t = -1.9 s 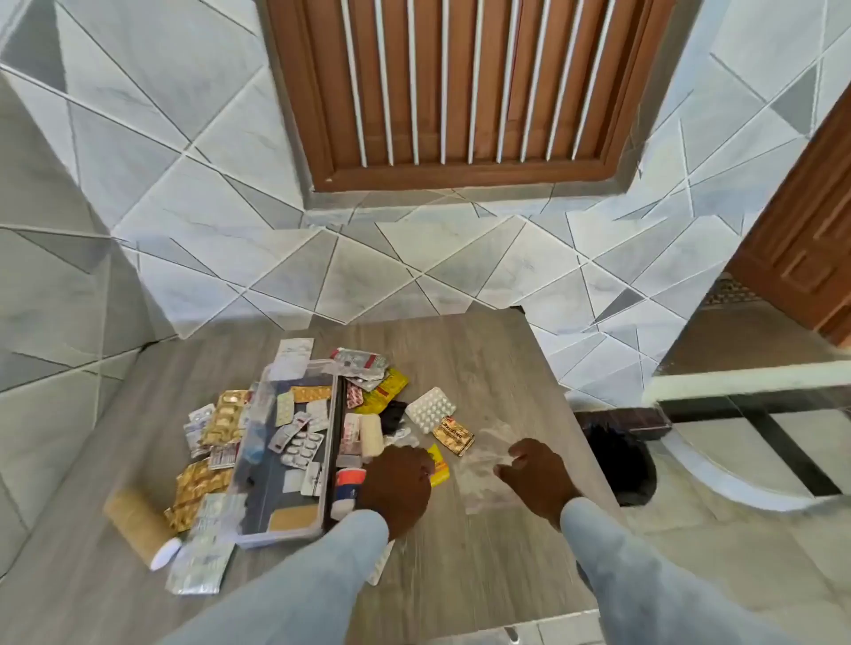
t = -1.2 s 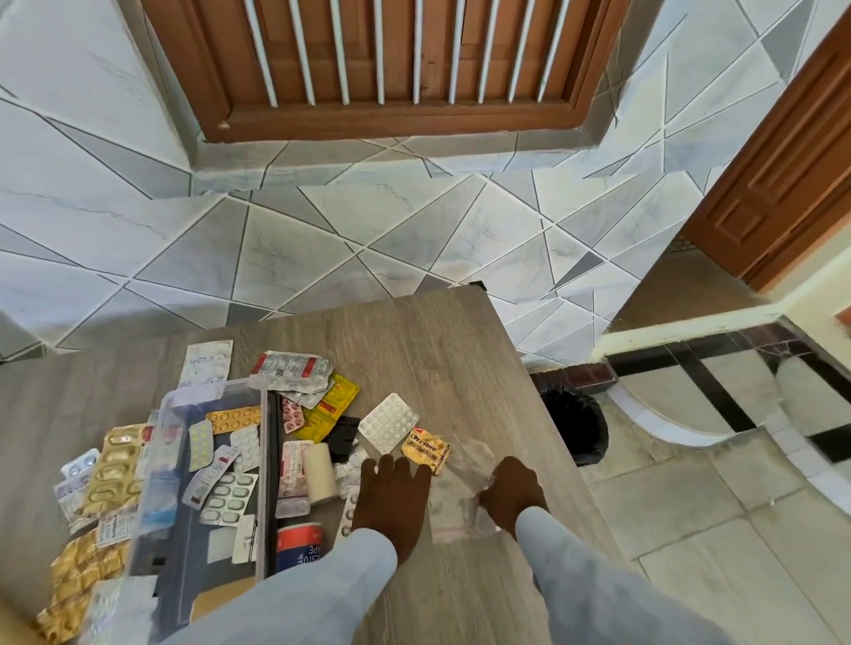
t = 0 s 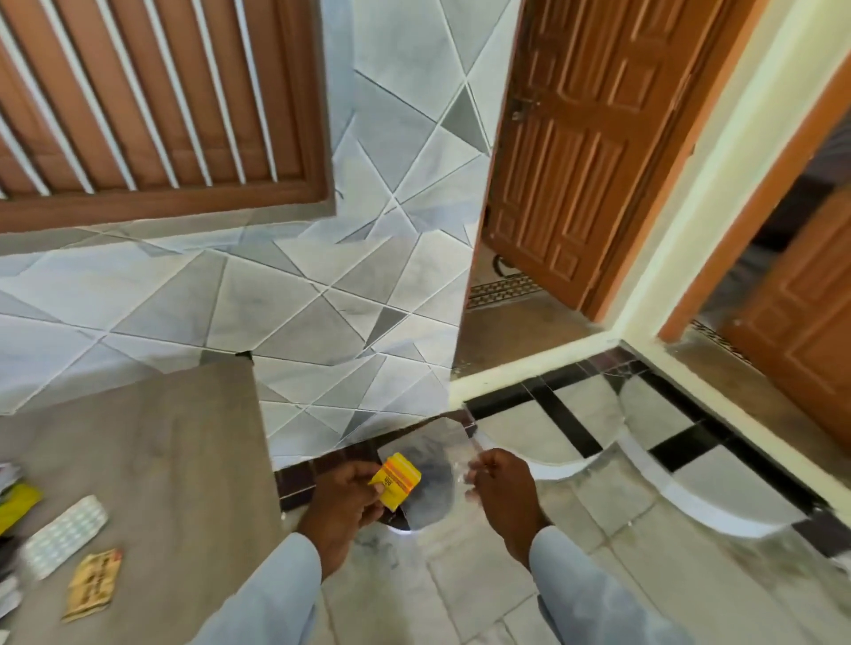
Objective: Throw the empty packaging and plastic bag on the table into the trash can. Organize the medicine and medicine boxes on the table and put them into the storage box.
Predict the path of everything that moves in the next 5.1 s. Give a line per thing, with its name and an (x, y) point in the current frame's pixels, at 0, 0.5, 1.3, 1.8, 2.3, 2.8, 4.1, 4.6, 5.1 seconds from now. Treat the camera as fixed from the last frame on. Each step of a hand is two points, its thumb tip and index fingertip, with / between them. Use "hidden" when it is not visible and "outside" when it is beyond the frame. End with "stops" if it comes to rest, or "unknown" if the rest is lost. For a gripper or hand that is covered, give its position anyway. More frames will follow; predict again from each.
small yellow packet: (395, 480) (400, 419) (395, 456) (395, 495) (394, 456) (391, 385) hidden hidden hidden
clear plastic bag: (433, 468) (445, 409) (429, 464) (413, 488) (412, 493) (412, 493) hidden hidden hidden
left hand: (379, 492)/(386, 477) (390, 430)/(391, 410) (404, 453)/(405, 452) (406, 486)/(403, 487) (389, 433)/(393, 433) (357, 283)/(361, 278) unknown
right hand: (476, 476)/(467, 477) (476, 396)/(469, 396) (439, 450)/(433, 455) (419, 492)/(412, 488) (408, 434)/(410, 431) (383, 300)/(384, 295) outside outside outside

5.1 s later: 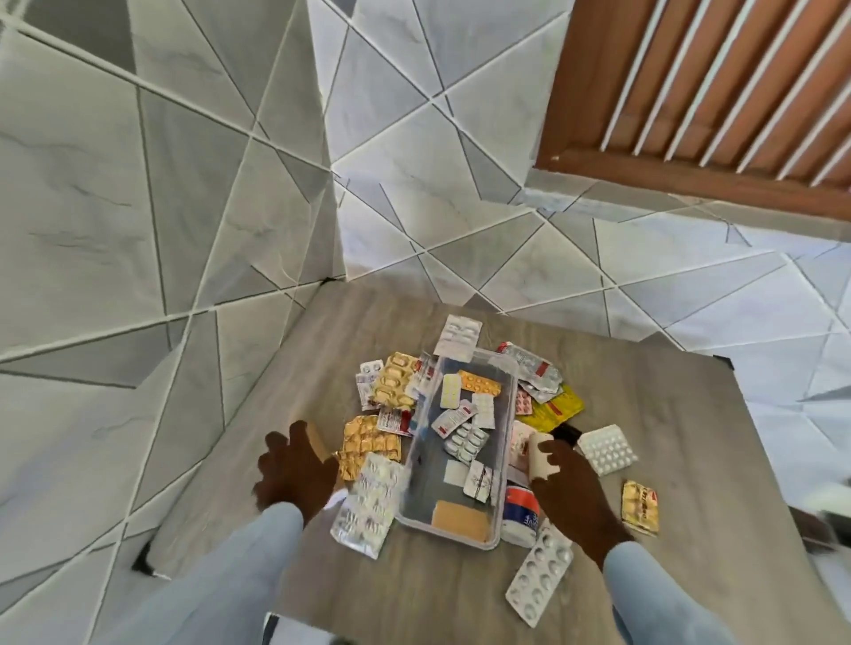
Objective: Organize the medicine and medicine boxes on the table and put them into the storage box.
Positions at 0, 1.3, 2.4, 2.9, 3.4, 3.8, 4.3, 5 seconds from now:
long brown bandage roll: (315, 444) (438, 452) hidden (428, 475) stops
red and blue adhesive tape roll: (520, 515) (479, 450) hidden (463, 472) stops
short cream bandage roll: (540, 456) (540, 456) (540, 456) (552, 470) (533, 420) (484, 417) (482, 431) (485, 433)
left hand: (338, 457)/(304, 426) (424, 496)/(417, 479) (508, 441)/(516, 414) (545, 470)/(549, 418) (539, 441)/(544, 381) (412, 383)/(415, 354) (369, 394)/(368, 370) (361, 372)/(364, 381)
right hand: (534, 484)/(538, 448) (466, 473)/(486, 416) (570, 501)/(590, 473) (553, 486)/(549, 437) (531, 452)/(544, 392) (489, 437)/(490, 388) (485, 445)/(489, 404) (379, 386)/(396, 364)

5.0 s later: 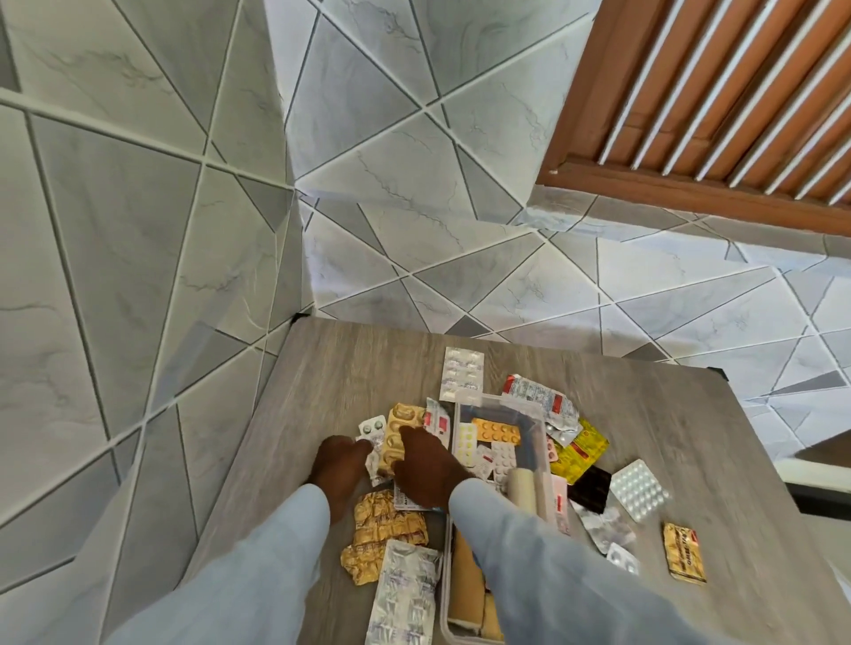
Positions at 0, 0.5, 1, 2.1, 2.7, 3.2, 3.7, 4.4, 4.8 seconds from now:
large gold blister pack: (400, 434) (396, 426) (400, 434) (375, 447) (362, 414) (492, 441) (510, 451) stops
white ten-pill blister pack: (437, 422) (437, 422) (436, 427) (405, 436) (413, 424) (543, 443) (524, 448) (489, 446) (493, 448)
left hand: (368, 443)/(372, 453) (388, 435)/(368, 423) (395, 438)/(396, 446) (378, 464)/(386, 445) (365, 421)/(360, 395) (483, 445)/(466, 378) (496, 450)/(492, 424) (493, 471)/(494, 424) (500, 467)/(509, 438)
right hand: (396, 463)/(408, 427) (390, 492)/(392, 446) (396, 468)/(405, 435) (396, 462)/(398, 437) (425, 442)/(427, 419) (553, 460)/(556, 448) (538, 458)/(538, 447) (504, 476)/(510, 441) (600, 501)/(605, 496)

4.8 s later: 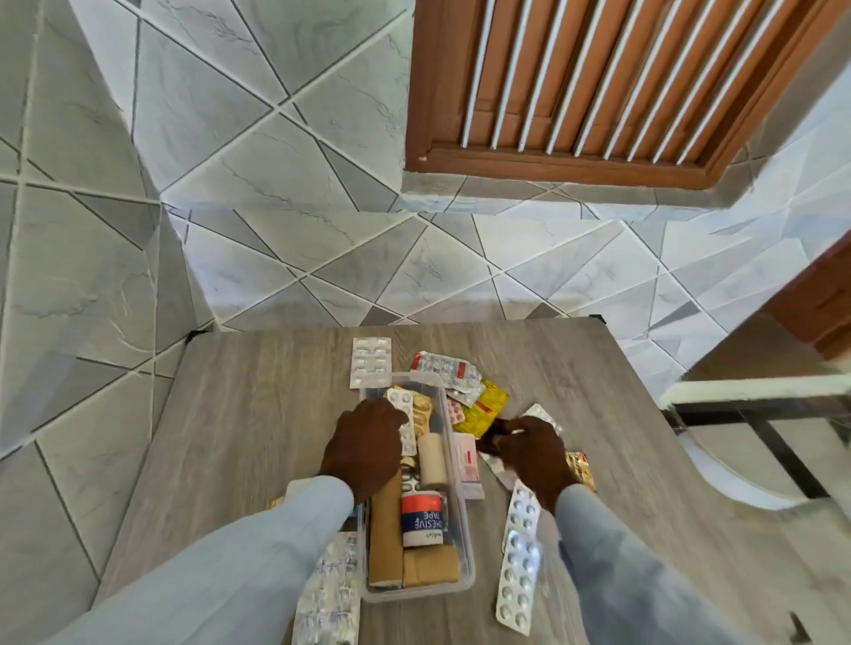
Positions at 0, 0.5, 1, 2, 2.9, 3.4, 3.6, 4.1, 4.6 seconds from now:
silver blister strip: (524, 509) (524, 509) (524, 491) (406, 504) (385, 558) (381, 529) stops
long silver blister strip: (517, 581) (517, 581) (568, 550) (451, 513) (410, 539) (409, 521) stops
small gold foil pack: (580, 468) (580, 468) (580, 468) (580, 468) (580, 468) (580, 468) (572, 469) (552, 422) (535, 439)
wide white pill blister pack: (541, 418) (541, 418) (541, 418) (541, 418) (541, 418) (541, 418) (541, 418) (541, 418) (525, 443)
bunch of yellow, dark and silver blister packs: (484, 412) (484, 412) (484, 412) (484, 412) (484, 412) (484, 412) (484, 412) (501, 412) (505, 409)
left hand: (399, 433)/(406, 406) (495, 474)/(508, 464) (531, 498)/(505, 463) (403, 495)/(401, 462) (381, 549)/(377, 514) (528, 460)/(515, 425) (534, 483)/(509, 423) (517, 446)/(516, 424) (498, 437)/(494, 425)
right hand: (494, 444)/(498, 439) (503, 556)/(540, 505) (550, 522)/(555, 508) (438, 479)/(444, 463) (413, 497)/(404, 479) (576, 478)/(594, 460) (564, 474)/(583, 447) (551, 420)/(555, 420) (535, 438)/(545, 423)

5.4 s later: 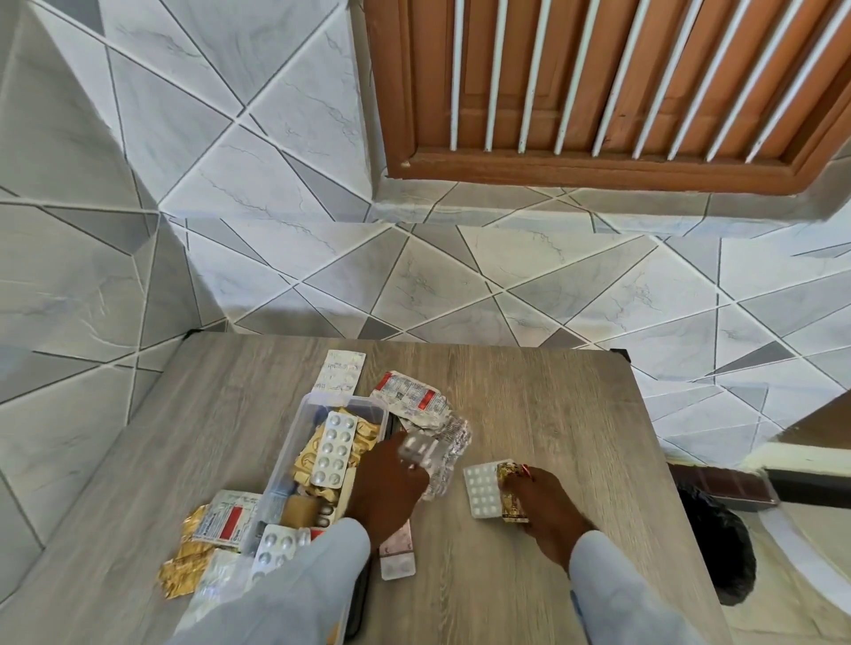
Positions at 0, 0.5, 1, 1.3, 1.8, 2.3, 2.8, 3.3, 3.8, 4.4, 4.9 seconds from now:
small gold foil pack: (512, 489) (427, 447) (362, 456) (318, 467) (304, 466) stops
wide white pill blister pack: (485, 489) (389, 460) (335, 449) (305, 440) (304, 459) stops
bunch of yellow, dark and silver blister packs: (433, 452) (312, 455) (323, 442) (319, 434) stops
pink blister pack: (396, 548) (396, 548) (396, 548) (396, 548) (396, 548) (388, 531) (345, 483) (282, 504) (333, 492) (313, 540) (315, 542)
bunch of large silver and gold blister packs: (203, 576) (203, 576) (203, 576) (203, 576) (203, 576) (212, 624) (217, 596) (159, 551) (267, 548) (283, 550) (282, 557)
left hand: (424, 468)/(428, 453) (314, 470)/(292, 438) (301, 504)/(311, 477) (288, 498)/(291, 471) (203, 516)/(191, 480) (222, 600)/(199, 514) (214, 573)/(172, 513) (147, 540)/(150, 522) (251, 529)/(272, 467) (255, 551)/(274, 524) (262, 583)/(280, 551)
right hand: (503, 480)/(494, 478) (423, 437)/(417, 433) (375, 450)/(388, 433) (338, 455)/(349, 443) (382, 515)/(408, 499) (372, 549)/(393, 554) (356, 494)/(352, 520) (294, 510)/(300, 486) (346, 502)/(350, 487) (318, 554)/(327, 528) (324, 556)/(332, 531)

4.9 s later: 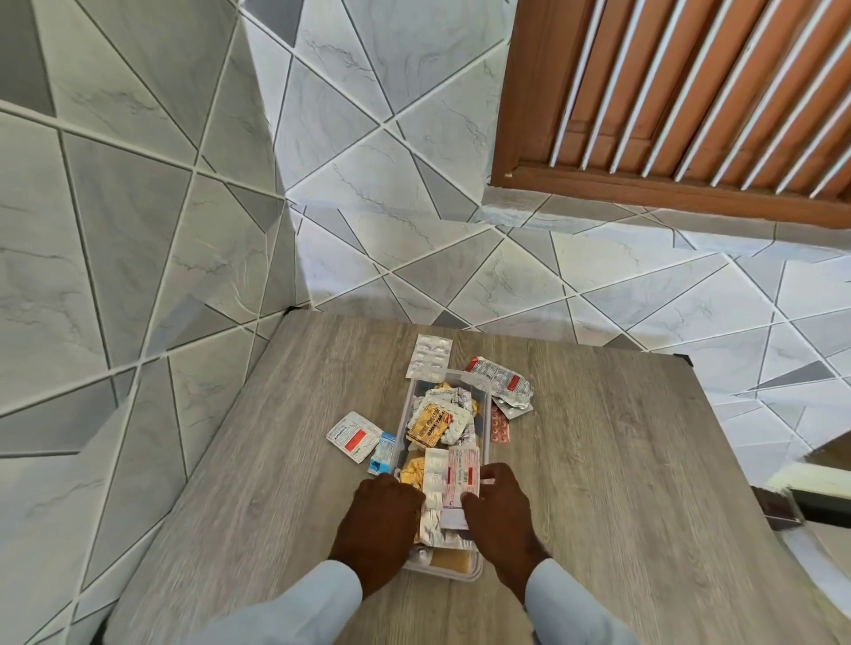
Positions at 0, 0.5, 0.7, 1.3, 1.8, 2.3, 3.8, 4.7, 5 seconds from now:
pink blister pack: (461, 480) (452, 494) (443, 484) (431, 478) (421, 470) (421, 466) (421, 474) stops
red-striped silver pack and small blue pack: (358, 438) (358, 438) (358, 438) (358, 438) (358, 438) (358, 438) (357, 427) (454, 385) (433, 378)
bunch of silver and red blister packs: (501, 386) (501, 386) (501, 386) (501, 386) (501, 386) (501, 386) (510, 417) (515, 405) (464, 411)
left hand: (413, 513)/(420, 490) (441, 522)/(421, 485) (436, 524)/(412, 525) (421, 523)/(411, 464) (359, 467)/(374, 442) (419, 485)/(406, 476) (346, 429)/(352, 407) (437, 388)/(438, 361) (423, 392)/(426, 383)
right hand: (470, 492)/(474, 473) (462, 501)/(465, 475) (454, 496)/(455, 469) (427, 496)/(442, 460) (457, 457)/(466, 440) (431, 473)/(435, 453) (510, 423)/(514, 420) (521, 404)/(513, 390) (467, 411)/(474, 393)

